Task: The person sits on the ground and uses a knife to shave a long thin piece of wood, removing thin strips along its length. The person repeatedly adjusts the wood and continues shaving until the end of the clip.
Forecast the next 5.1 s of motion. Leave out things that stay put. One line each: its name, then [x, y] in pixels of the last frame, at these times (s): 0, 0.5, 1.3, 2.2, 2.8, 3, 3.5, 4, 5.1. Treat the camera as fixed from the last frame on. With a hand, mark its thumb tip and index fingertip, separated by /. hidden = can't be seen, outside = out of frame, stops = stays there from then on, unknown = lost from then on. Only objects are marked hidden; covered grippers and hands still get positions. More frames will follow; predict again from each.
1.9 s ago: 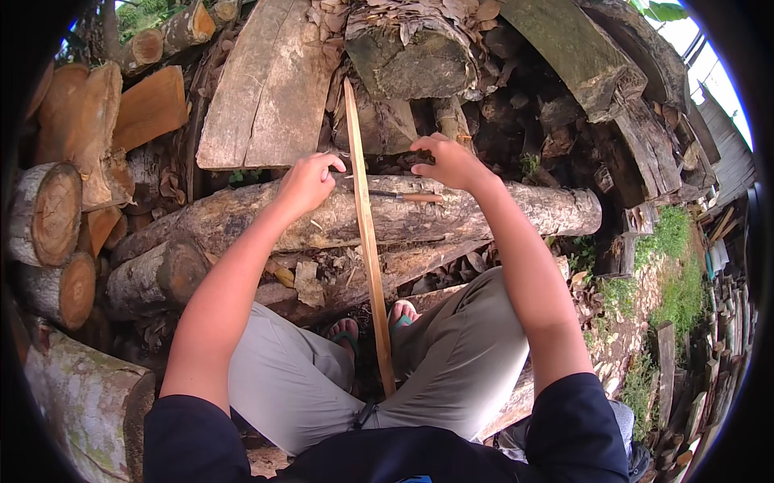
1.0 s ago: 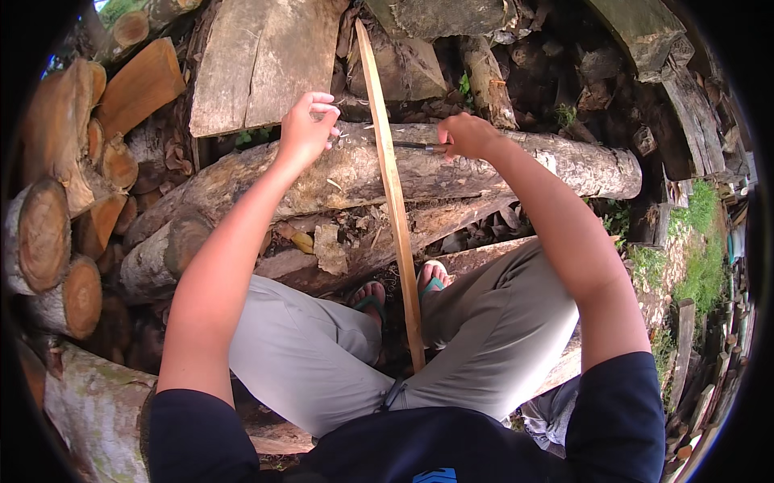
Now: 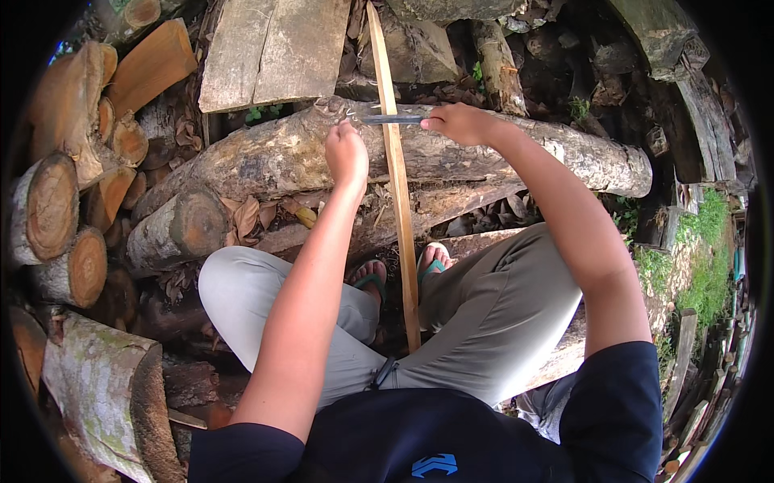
knife with dark blade and wooden handle: [411, 120] [412, 138] [410, 142] [409, 140] [408, 136] [404, 127] [401, 126] [396, 129] [397, 113]
left hand: [343, 120]/[355, 133] [378, 141]/[389, 154] [379, 139]/[384, 145] [381, 141]/[389, 147] [378, 134]/[382, 140] [375, 127]/[378, 132] [374, 125]/[378, 133] [369, 126]/[372, 133] [371, 109]/[372, 115]
right hand: [422, 122]/[436, 125] [419, 140]/[439, 146] [415, 148]/[442, 148] [416, 144]/[444, 148] [412, 140]/[440, 143] [410, 132]/[437, 134] [409, 130]/[437, 135] [404, 131]/[435, 139] [406, 114]/[431, 125]

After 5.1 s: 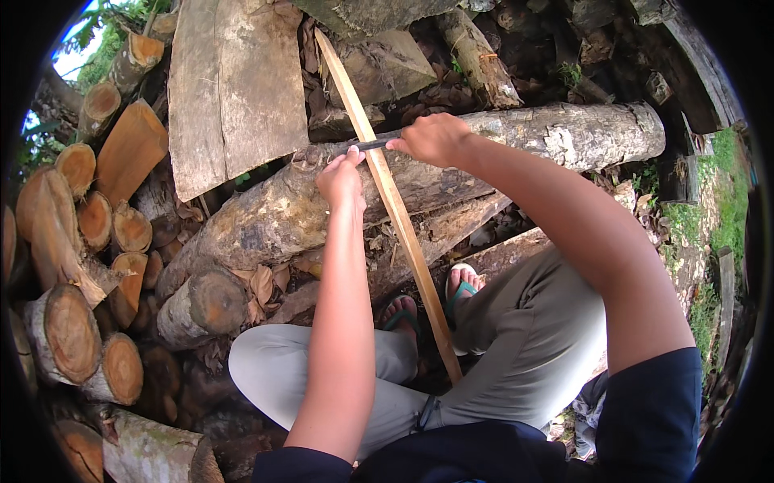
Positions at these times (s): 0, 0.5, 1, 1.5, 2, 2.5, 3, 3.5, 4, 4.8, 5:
knife with dark blade and wooden handle: [383, 142] [383, 132] [374, 116] [371, 113] [369, 108] [368, 110] [370, 110] [370, 105] [371, 108] [358, 96] [365, 106]
left hand: [355, 146]/[358, 151] [350, 135]/[356, 143] [347, 120]/[351, 127] [343, 115]/[347, 121] [339, 111]/[346, 124] [326, 121]/[324, 137] [336, 113]/[347, 128] [335, 108]/[344, 120] [337, 111]/[346, 122] [327, 98]/[334, 107] [333, 106]/[341, 116]
right hand: [392, 144]/[423, 146] [390, 134]/[421, 135] [384, 118]/[418, 122] [381, 115]/[412, 120] [375, 111]/[405, 116] [375, 113]/[406, 118] [378, 113]/[408, 118] [375, 108]/[408, 113] [377, 109]/[409, 113] [366, 99]/[397, 107] [372, 105]/[402, 113]

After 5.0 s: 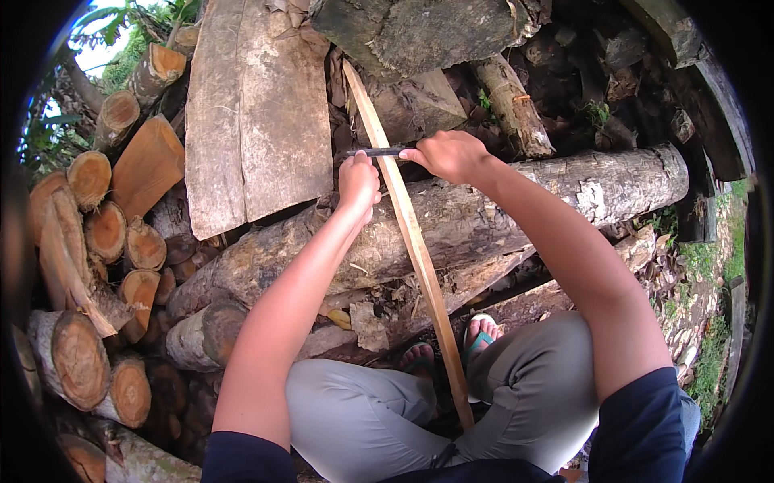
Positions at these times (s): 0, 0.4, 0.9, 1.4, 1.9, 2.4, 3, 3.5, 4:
knife with dark blade and wooden handle: [394, 151] [385, 129] [379, 104] [395, 159] [433, 191] [424, 191] [415, 214] [418, 207] [416, 206]
left hand: [360, 148]/[369, 160] [354, 127]/[361, 137] [349, 103]/[355, 115] [363, 153]/[371, 167] [343, 169]/[345, 186] [384, 205]/[362, 173] [384, 216]/[379, 214] [393, 212]/[386, 210] [396, 211]/[392, 207]
right hand: [403, 152]/[433, 160] [394, 133]/[425, 141] [388, 112]/[417, 126] [398, 156]/[432, 163] [434, 210]/[452, 180] [424, 205]/[431, 177] [426, 205]/[431, 202] [426, 202]/[434, 200] [425, 203]/[426, 202]

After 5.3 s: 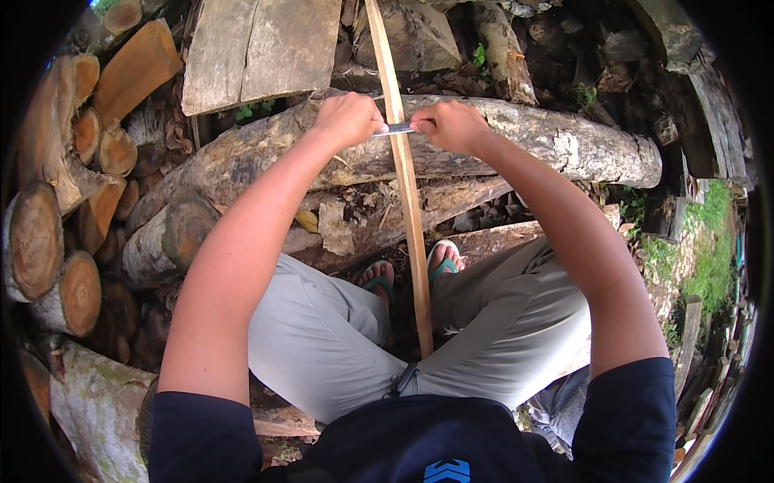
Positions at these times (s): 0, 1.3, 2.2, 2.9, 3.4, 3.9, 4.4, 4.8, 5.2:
knife with dark blade and wooden handle: [406, 128] [407, 121] [407, 116] [407, 145] [412, 181] [439, 127] [465, 97] [462, 98] [460, 85]
left hand: [382, 128]/[378, 127] [380, 122]/[378, 121] [384, 122]/[379, 119] [381, 155]/[376, 153] [388, 188]/[377, 179] [363, 87]/[347, 98] [406, 121]/[375, 112] [412, 140]/[380, 139] [396, 136]/[374, 142]
right hand: [417, 124]/[415, 124] [417, 121]/[415, 122] [418, 118]/[418, 119] [420, 147]/[419, 143] [424, 178]/[425, 177] [448, 125]/[450, 124] [483, 111]/[471, 93] [475, 106]/[465, 85] [479, 94]/[469, 72]

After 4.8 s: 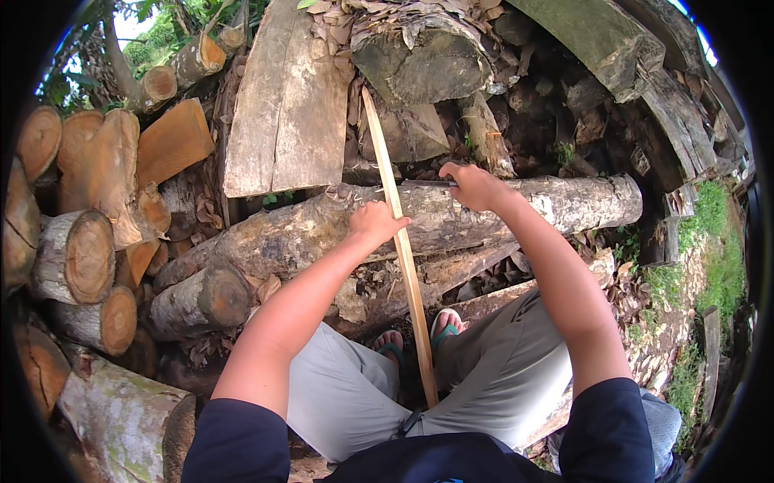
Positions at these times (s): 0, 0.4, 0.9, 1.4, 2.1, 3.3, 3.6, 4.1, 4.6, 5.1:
knife with dark blade and wooden handle: [445, 184] [442, 174] [439, 151] [441, 154] [447, 166] [445, 153] [428, 177] [427, 180] [417, 192] [406, 211]
long thin pointed strip of wood: [403, 244] [391, 242] [370, 243] [379, 249] [393, 248] [397, 259] [399, 254] [402, 246] [402, 247] [401, 263]
left hand: [409, 223]/[384, 224] [395, 221]/[379, 227] [370, 217]/[368, 228] [377, 216]/[369, 217] [395, 217]/[390, 218] [397, 229]/[380, 228] [400, 231]/[382, 233] [405, 236]/[388, 238] [396, 242]/[376, 248] [373, 216]/[359, 231]
right hand: [456, 189]/[447, 172] [457, 179]/[448, 161] [448, 162]/[446, 144] [444, 156]/[454, 161] [451, 165]/[460, 169] [443, 168]/[450, 166] [431, 176]/[433, 174] [433, 180]/[434, 177] [426, 196]/[423, 189] [419, 213]/[415, 210]

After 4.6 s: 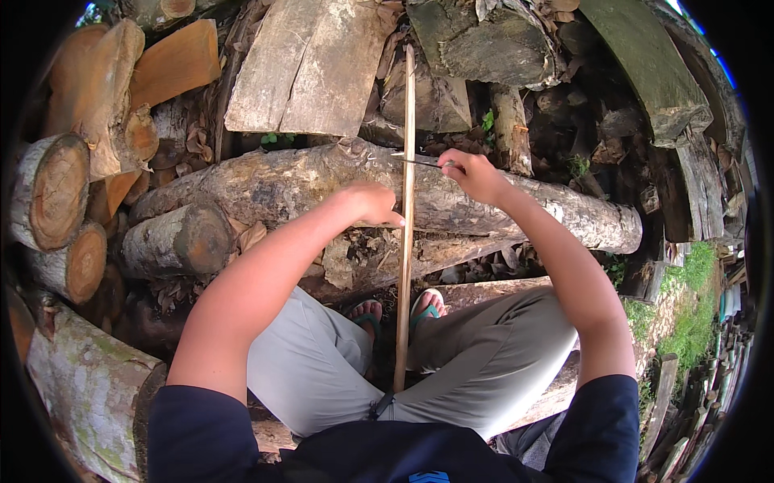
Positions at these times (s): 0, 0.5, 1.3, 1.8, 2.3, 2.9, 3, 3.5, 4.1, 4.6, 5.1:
knife with dark blade and wooden handle: [435, 165] [418, 182] [414, 244] [408, 247] [410, 254] [402, 253] [401, 254] [408, 263] [406, 266] [407, 271] [408, 256]
long thin pointed strip of wood: [408, 220] [404, 235] stops
left hand: [401, 213]/[377, 214] [381, 179]/[363, 192] [377, 237]/[390, 247] [381, 243]/[393, 252] [381, 246]/[393, 257] [371, 251]/[382, 261] [371, 252]/[382, 263] [380, 258]/[392, 269] [378, 261]/[391, 271] [385, 261]/[388, 267] [380, 249]/[383, 258]
right hand: [444, 172]/[442, 163] [432, 188]/[429, 183] [426, 251]/[423, 247] [426, 257]/[424, 254] [427, 261]/[425, 257] [419, 261]/[418, 257] [417, 260]/[416, 256] [423, 271]/[421, 266] [419, 275]/[417, 270] [423, 282]/[422, 279] [422, 267]/[415, 265]

